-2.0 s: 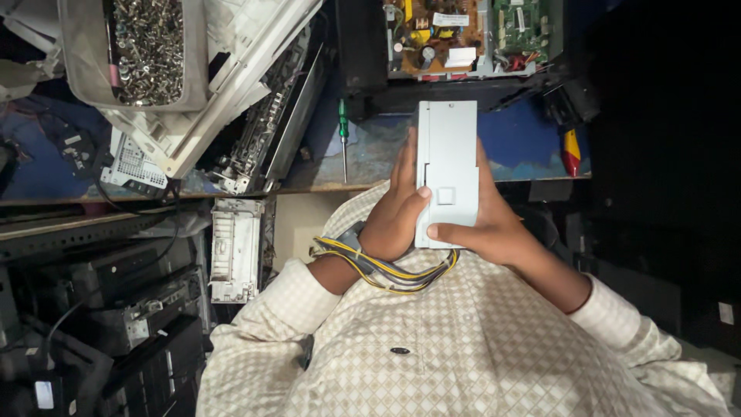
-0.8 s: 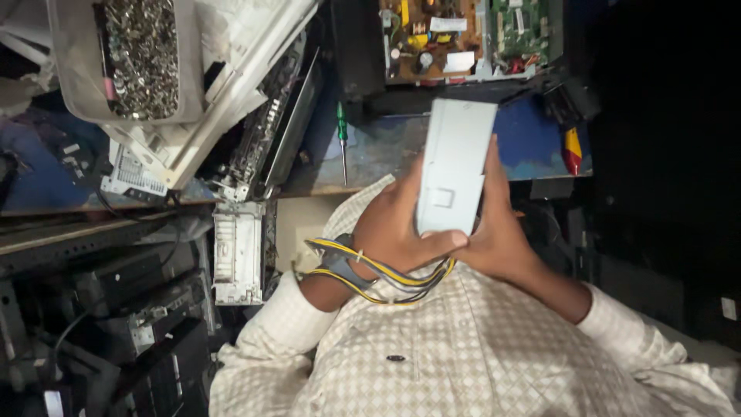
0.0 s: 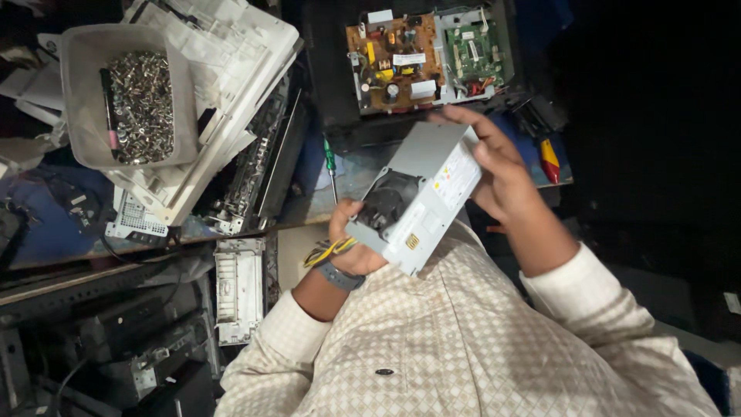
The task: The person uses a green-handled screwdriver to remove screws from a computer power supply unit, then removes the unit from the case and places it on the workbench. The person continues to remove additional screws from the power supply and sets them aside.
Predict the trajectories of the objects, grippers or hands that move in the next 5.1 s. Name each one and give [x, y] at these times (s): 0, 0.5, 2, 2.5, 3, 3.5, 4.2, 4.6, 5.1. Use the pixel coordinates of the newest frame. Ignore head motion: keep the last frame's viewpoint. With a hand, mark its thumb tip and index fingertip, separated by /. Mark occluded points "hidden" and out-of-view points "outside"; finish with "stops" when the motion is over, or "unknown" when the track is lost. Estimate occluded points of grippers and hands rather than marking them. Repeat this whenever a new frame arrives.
grey metal power supply unit with cables: [417, 193] [426, 211] [416, 209] [412, 193] [423, 163] [438, 156] [452, 153] stops
green-handled screwdriver: [331, 166] [331, 166] [331, 166] [331, 166] [331, 166] [349, 151] [314, 146] [468, 169] [693, 115]
left hand: [357, 201]/[409, 185] [360, 184]/[418, 208] [397, 248]/[365, 190] [386, 210]/[377, 183] [397, 189]/[390, 162] [369, 177]/[360, 152] [319, 155]/[308, 153] [414, 196]/[418, 180] [480, 182]/[484, 171]
right hand: [467, 154]/[451, 108] [454, 234]/[451, 160] [438, 237]/[448, 180] [437, 208]/[437, 168] [436, 188]/[439, 148] [445, 187]/[450, 143] [492, 178]/[509, 149] [474, 190]/[472, 171] [611, 148]/[581, 159]

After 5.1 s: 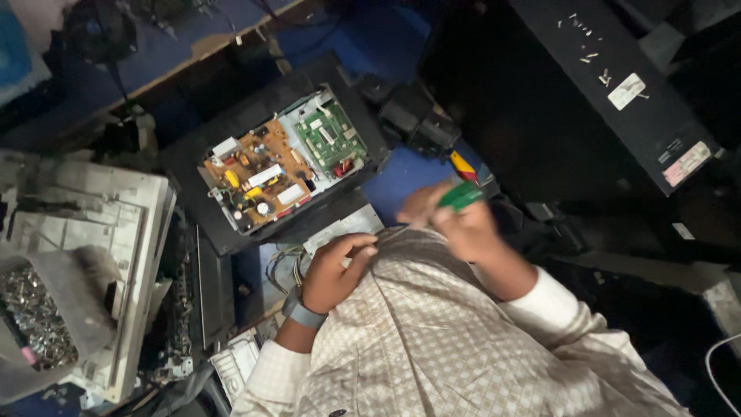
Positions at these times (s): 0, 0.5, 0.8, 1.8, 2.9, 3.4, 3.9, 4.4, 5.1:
green-handled screwdriver: [452, 202] [633, 2] [608, 13] [616, 11] [393, 233] [387, 238] [375, 244] [421, 228] [406, 242]
small silver screw: hidden hidden hidden hidden hidden hidden hidden [352, 240] [337, 249]
left hand: [373, 251]/[373, 238] [352, 243]/[352, 233] [348, 244]/[349, 236] [346, 244]/[349, 236] [379, 255]/[375, 239] [369, 267]/[365, 258] [355, 262]/[351, 257] [344, 251]/[347, 242] [330, 250]/[334, 245]
right hand: [436, 211]/[425, 221] [638, 23]/[652, 7] [607, 40]/[622, 23] [602, 33]/[620, 19] [381, 245]/[379, 239] [378, 259]/[378, 260] [374, 258]/[380, 263] [420, 219]/[413, 216] [406, 241]/[403, 233]

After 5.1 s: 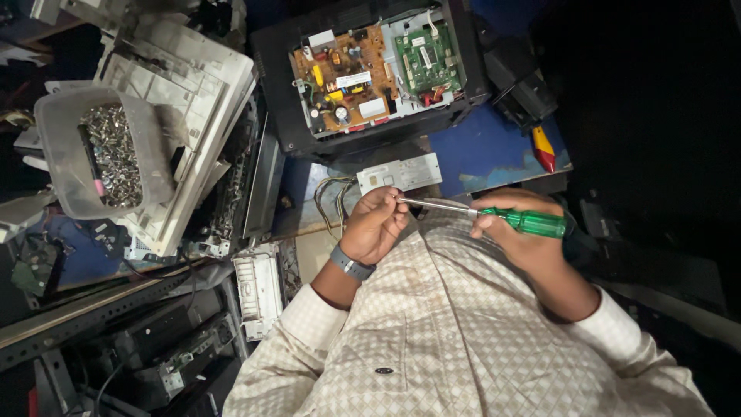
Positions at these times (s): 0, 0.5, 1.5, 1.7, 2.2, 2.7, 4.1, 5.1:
green-handled screwdriver: [492, 213] [483, 212] [491, 215] [497, 212] [479, 193] [443, 161] [445, 154] [461, 158]
small silver screw: [396, 199] [392, 191] [403, 195] [408, 200] [426, 202] hidden hidden hidden
left hand: [389, 198]/[395, 194] [387, 195]/[392, 191] [397, 199]/[400, 190] [404, 205]/[407, 196] [422, 211]/[422, 198] [437, 179]/[440, 175] [433, 175]/[442, 168] [445, 175]/[444, 158]
right hand: [478, 215]/[477, 206] [464, 219]/[466, 204] [475, 218]/[478, 207] [483, 208]/[482, 201] [452, 197]/[464, 191] [431, 177]/[438, 160] [437, 169]/[451, 162] [447, 168]/[461, 152]

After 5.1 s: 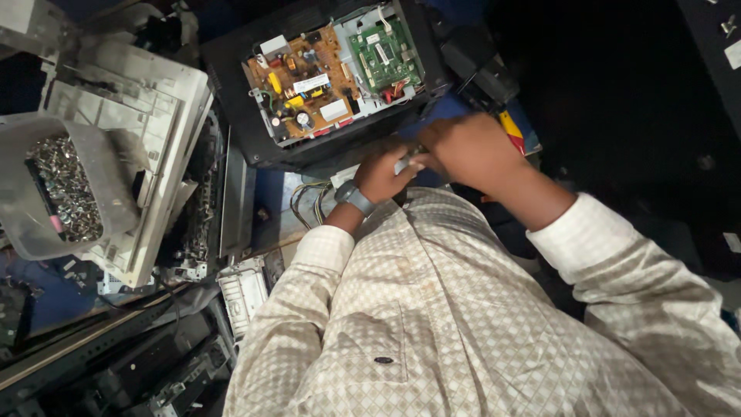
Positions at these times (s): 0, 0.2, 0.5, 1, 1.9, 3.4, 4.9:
green-handled screwdriver: [430, 151] [431, 153] [432, 156] [434, 161] [433, 163] [429, 164] [437, 167]
left hand: [417, 168]/[415, 151] [413, 165]/[415, 154] [421, 163]/[428, 152] [390, 190]/[381, 153] [388, 192]/[381, 153] [382, 198]/[380, 159] [377, 185]/[379, 156]
right hand: [417, 162]/[429, 145] [400, 160]/[434, 148] [425, 163]/[413, 148] [435, 161]/[445, 146] [434, 171]/[445, 171] [440, 177]/[444, 168] [433, 175]/[454, 175]

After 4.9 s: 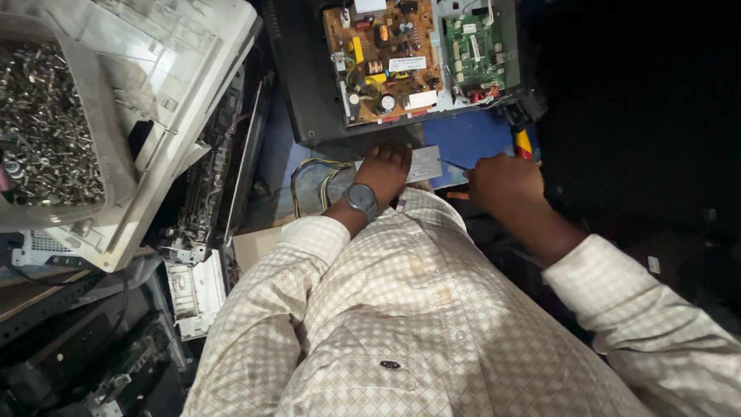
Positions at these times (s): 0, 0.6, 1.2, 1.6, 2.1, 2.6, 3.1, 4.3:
green-handled screwdriver: [472, 171] [466, 180] [467, 158] [471, 162] [455, 203] [449, 179] hidden hidden
left hand: [397, 178]/[407, 148] [398, 175]/[408, 146] [401, 185]/[410, 148] [400, 185]/[404, 144] [405, 202]/[407, 180] [405, 185]/[420, 190] [396, 183]/[402, 185] [451, 225]/[462, 205]
right hand: [468, 179]/[487, 183] [459, 200]/[474, 196] [465, 165]/[479, 161] [465, 169]/[486, 171] [457, 213]/[452, 209] [465, 191]/[464, 169] outside [457, 218]/[452, 220]

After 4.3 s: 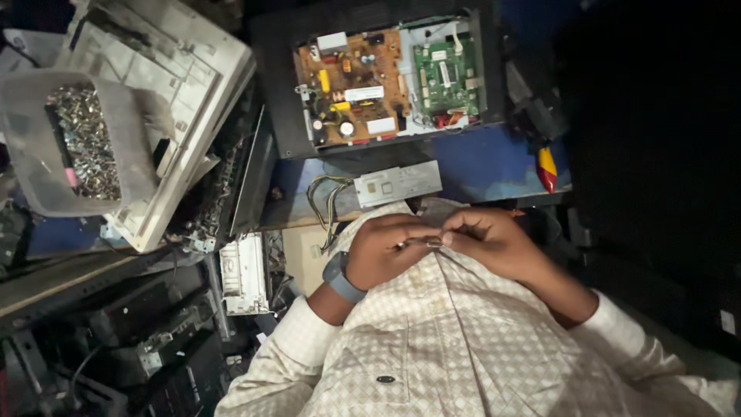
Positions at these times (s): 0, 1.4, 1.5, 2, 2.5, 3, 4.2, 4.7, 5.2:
green-handled screwdriver: hidden [373, 253] [385, 251] [385, 235] [386, 236] [394, 224] hidden hidden hidden
small silver screw: [434, 243] [256, 213] [254, 200] [322, 197] [324, 199] [334, 198] hidden hidden hidden
left hand: [432, 247]/[439, 229] [254, 211]/[259, 209] [253, 200]/[256, 196] [315, 205]/[318, 196] [317, 203]/[322, 195] [330, 201]/[332, 197] [363, 191]/[363, 181] [362, 189]/[362, 180] [358, 195]/[356, 180]
right hand: [447, 239]/[443, 239] [402, 267]/[381, 244] [402, 265]/[388, 242] [391, 255]/[386, 228] [395, 255]/[385, 236] [405, 239]/[415, 222] [351, 193]/[351, 175] [351, 189]/[353, 173] [349, 195]/[365, 178]

